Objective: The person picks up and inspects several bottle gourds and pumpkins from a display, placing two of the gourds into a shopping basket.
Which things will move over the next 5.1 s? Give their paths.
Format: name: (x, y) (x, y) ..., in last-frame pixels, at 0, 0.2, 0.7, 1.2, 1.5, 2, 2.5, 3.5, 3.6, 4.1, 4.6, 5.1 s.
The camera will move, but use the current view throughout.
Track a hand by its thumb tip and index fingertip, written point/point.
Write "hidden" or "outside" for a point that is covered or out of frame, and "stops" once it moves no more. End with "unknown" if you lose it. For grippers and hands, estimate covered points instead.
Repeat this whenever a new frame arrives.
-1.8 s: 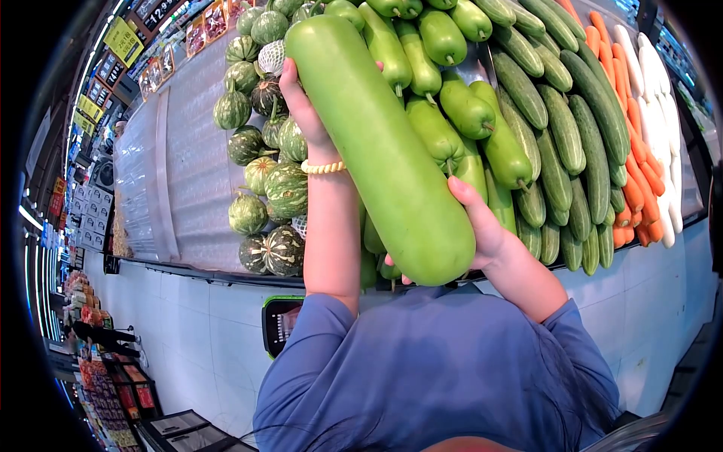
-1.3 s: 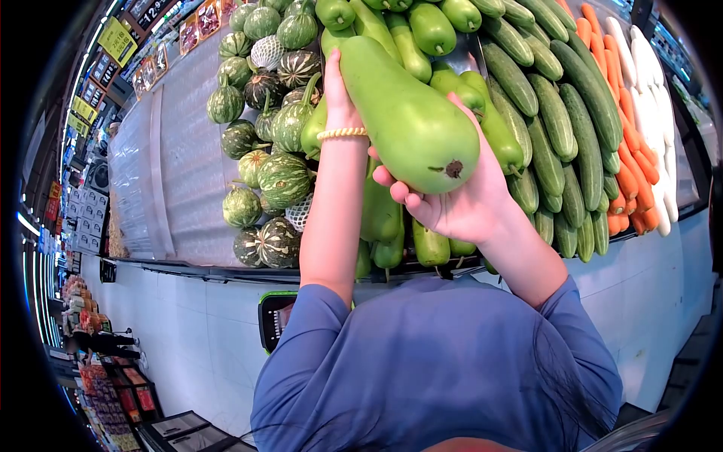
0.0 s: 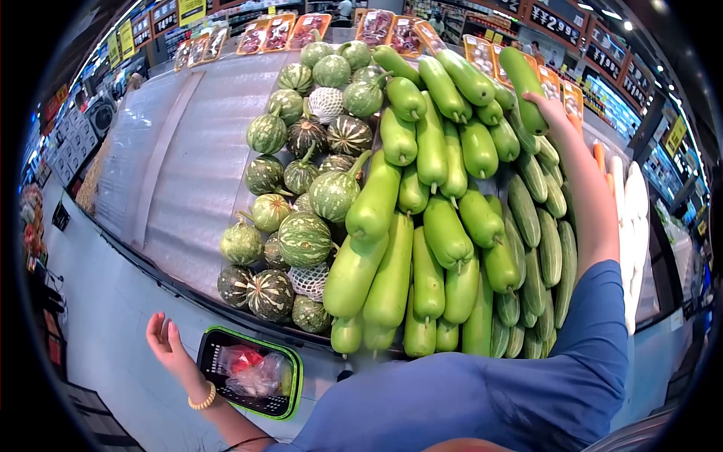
long green bottle gourd: (524, 88) (505, 82) (505, 89) (511, 102) stops
long green bottle gourd with stem: (375, 197) (375, 197) (375, 197) (375, 197) (381, 199) (375, 199) (375, 156) (380, 167) (381, 167) (376, 159) (407, 140) (392, 175)
small green pumpkin with long stem: (334, 194) (334, 194) (334, 194) (334, 194) (334, 194) (334, 194) (334, 194) (291, 165) (290, 176) (284, 186) stops
left hand: (168, 326)/(157, 314) (171, 341)/(161, 333) (208, 322)/(200, 313) (376, 248)/(363, 202) (378, 239)/(366, 200) (381, 226)/(368, 184) (385, 169)/(360, 118) (304, 174)/(271, 147) (303, 182)/(271, 156) (291, 192)/(261, 170) (292, 201)/(258, 164) (399, 244)/(385, 174)
right hand: (525, 95)/(533, 106) (510, 89)/(527, 90) (497, 81)/(510, 80) (425, 192)/(407, 170) (408, 172)/(387, 153) (401, 167)/(383, 157) (371, 193)/(376, 147) (373, 198)/(386, 146) (373, 198)/(387, 146) (366, 187)/(383, 141) (394, 149)/(415, 122) (383, 169)/(406, 143)

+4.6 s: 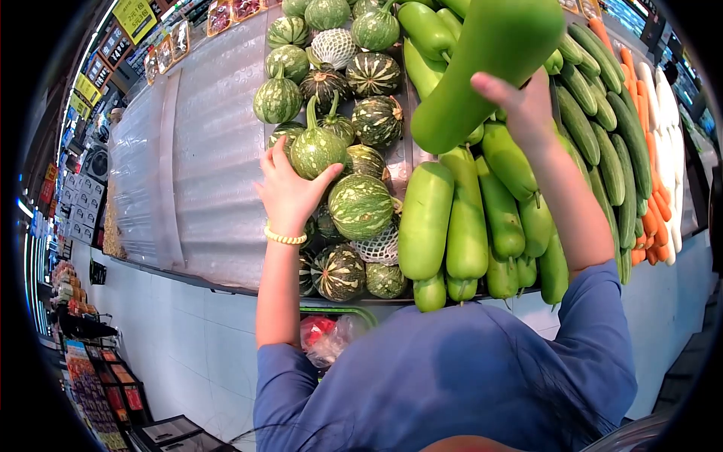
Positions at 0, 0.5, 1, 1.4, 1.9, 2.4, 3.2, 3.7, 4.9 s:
long green bottle gourd with stem: (483, 70) (478, 110) (375, 191) (412, 258) (480, 285) (535, 287) (497, 298) (585, 301) (552, 285)
left hand: (336, 168)/(281, 139) (499, 200)/(459, 115) (338, 210)/(406, 157) (386, 308)/(430, 224) (552, 344)/(541, 269) (492, 291)/(521, 249) (582, 342)/(579, 305) (610, 324)/(622, 300) (540, 325)/(540, 256)
right hand: (469, 83)/(477, 46) (493, 120)/(487, 74) (532, 332)/(522, 325) (523, 330)/(523, 329) (589, 301)/(546, 276) (586, 346)/(632, 306) (596, 278)/(566, 272) (598, 286)/(576, 278) (626, 327)/(614, 266)

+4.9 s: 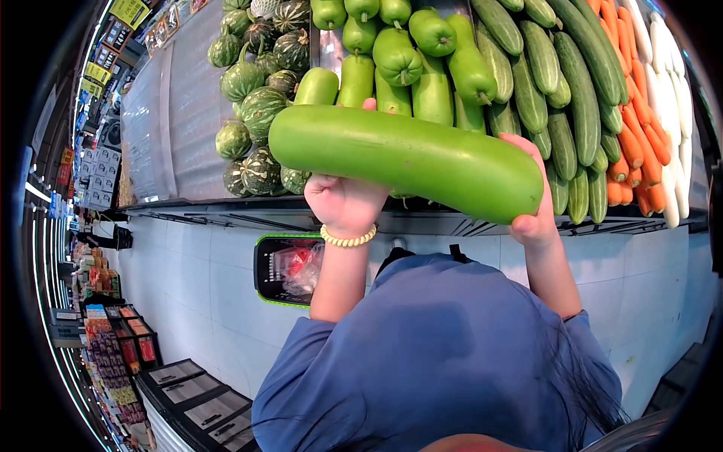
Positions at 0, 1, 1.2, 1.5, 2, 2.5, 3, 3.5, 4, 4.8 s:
long green bottle gourd with stem: (404, 156) (382, 174) (384, 166) (379, 144) (383, 137) (359, 164) (341, 166) (267, 143) (272, 125) outside
left hand: (329, 173)/(336, 104) (283, 177)/(323, 125) (277, 174)/(317, 122) (271, 142)/(320, 114) (292, 123)/(332, 109) (261, 177)/(299, 129) (255, 169)/(293, 128) (245, 172)/(243, 123) (205, 272)/(208, 271) (315, 124)/(285, 94)
right hand: (520, 223)/(500, 134) (425, 241)/(432, 133) (433, 228)/(442, 125) (453, 168)/(449, 119) (474, 135)/(451, 123) (437, 195)/(440, 131) (410, 218)/(424, 142) (296, 219)/(298, 148) (258, 134)/(276, 102) outside

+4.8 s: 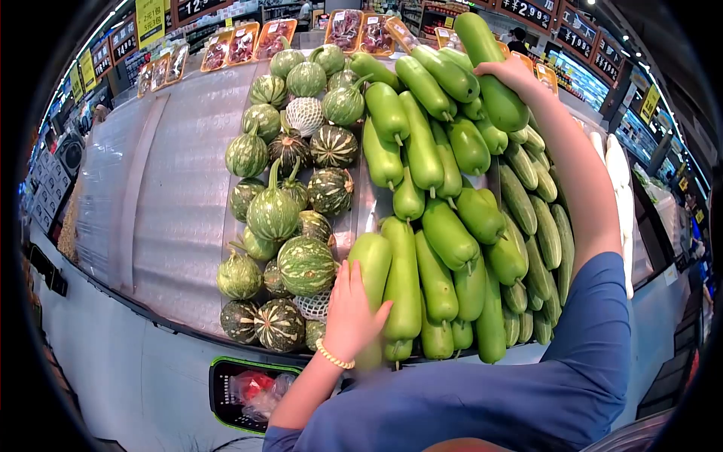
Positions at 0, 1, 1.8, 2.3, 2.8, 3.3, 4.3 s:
long green bottle gourd with stem: (491, 72) (359, 199) (331, 169) (352, 203) (389, 277) (380, 281) (392, 274)
thick pale green gourd: (368, 271) (368, 271) (362, 278) (464, 258) (473, 265) (449, 267) (307, 281)
left hand: (386, 304)/(353, 263) (366, 173)/(357, 166) (318, 135)/(322, 131) (374, 198)/(339, 178) (392, 289)/(381, 263) (363, 309)/(383, 292) (248, 286)/(306, 219)
right hand: (479, 73)/(489, 72) (401, 227)/(399, 194) (373, 318)/(345, 317) (513, 239)/(502, 213) (535, 226)/(501, 214) (506, 221)/(463, 215) (407, 382)/(382, 370)

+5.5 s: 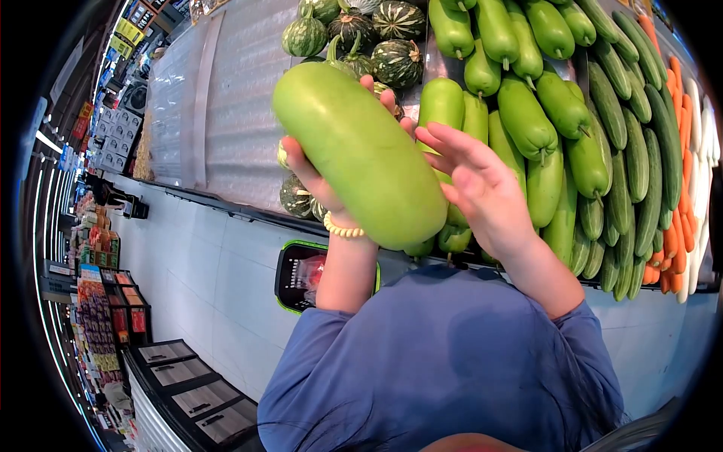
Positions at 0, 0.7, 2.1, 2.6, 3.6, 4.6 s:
thick pale green gourd: (359, 155) (417, 126) (409, 112) (410, 136) (446, 107) (430, 117)
left hand: (293, 136)/(348, 79) (325, 87)/(411, 55) (349, 114)/(354, 54) (337, 105)/(393, 80) (367, 101)/(421, 77) (325, 125)/(380, 88)
right hand: (445, 185)/(436, 122) (494, 148)/(410, 159) (435, 209)/(458, 128) (454, 215)/(486, 128) (454, 154)/(484, 56) (466, 200)/(507, 78)

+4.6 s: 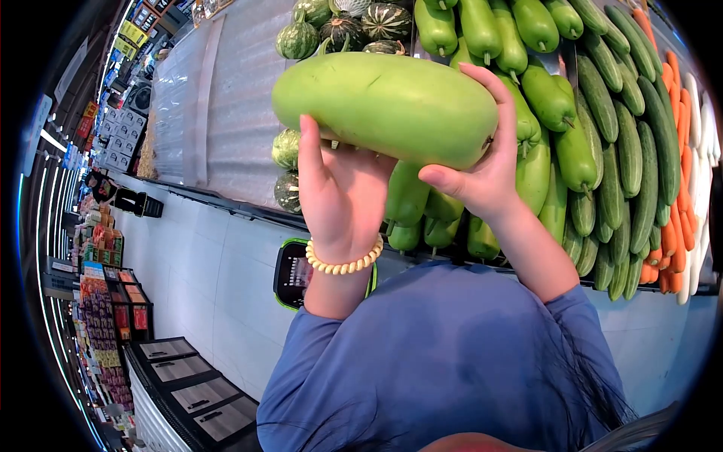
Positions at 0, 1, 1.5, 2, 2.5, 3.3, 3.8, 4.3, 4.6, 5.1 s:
long green bottle gourd with stem: (409, 181) (409, 181) (409, 181) (409, 181) (409, 181) (401, 146) (287, 132) (260, 142) (288, 133) (398, 103)
thick pale green gourd: (384, 107) (393, 111) (397, 80) (376, 133) (560, 84) (494, 148) (401, 105) (411, 106) (408, 110) (428, 113)
left hand: (292, 120)/(344, 85) (257, 142)/(312, 86) (326, 81)/(361, 69) (282, 116)/(330, 80) (409, 225)/(397, 145) (389, 194)/(383, 143) (273, 168)/(318, 132) (253, 180)/(291, 141) (269, 157)/(313, 128) (412, 106)/(415, 98)
right hand: (417, 183)/(462, 65) (530, 141)/(472, 65) (489, 76)/(454, 70) (463, 166)/(424, 113) (578, 97)/(551, 99) (503, 165)/(504, 144) (407, 99)/(415, 112) (401, 104)/(445, 96) (395, 116)/(449, 100) (465, 165)/(477, 136)

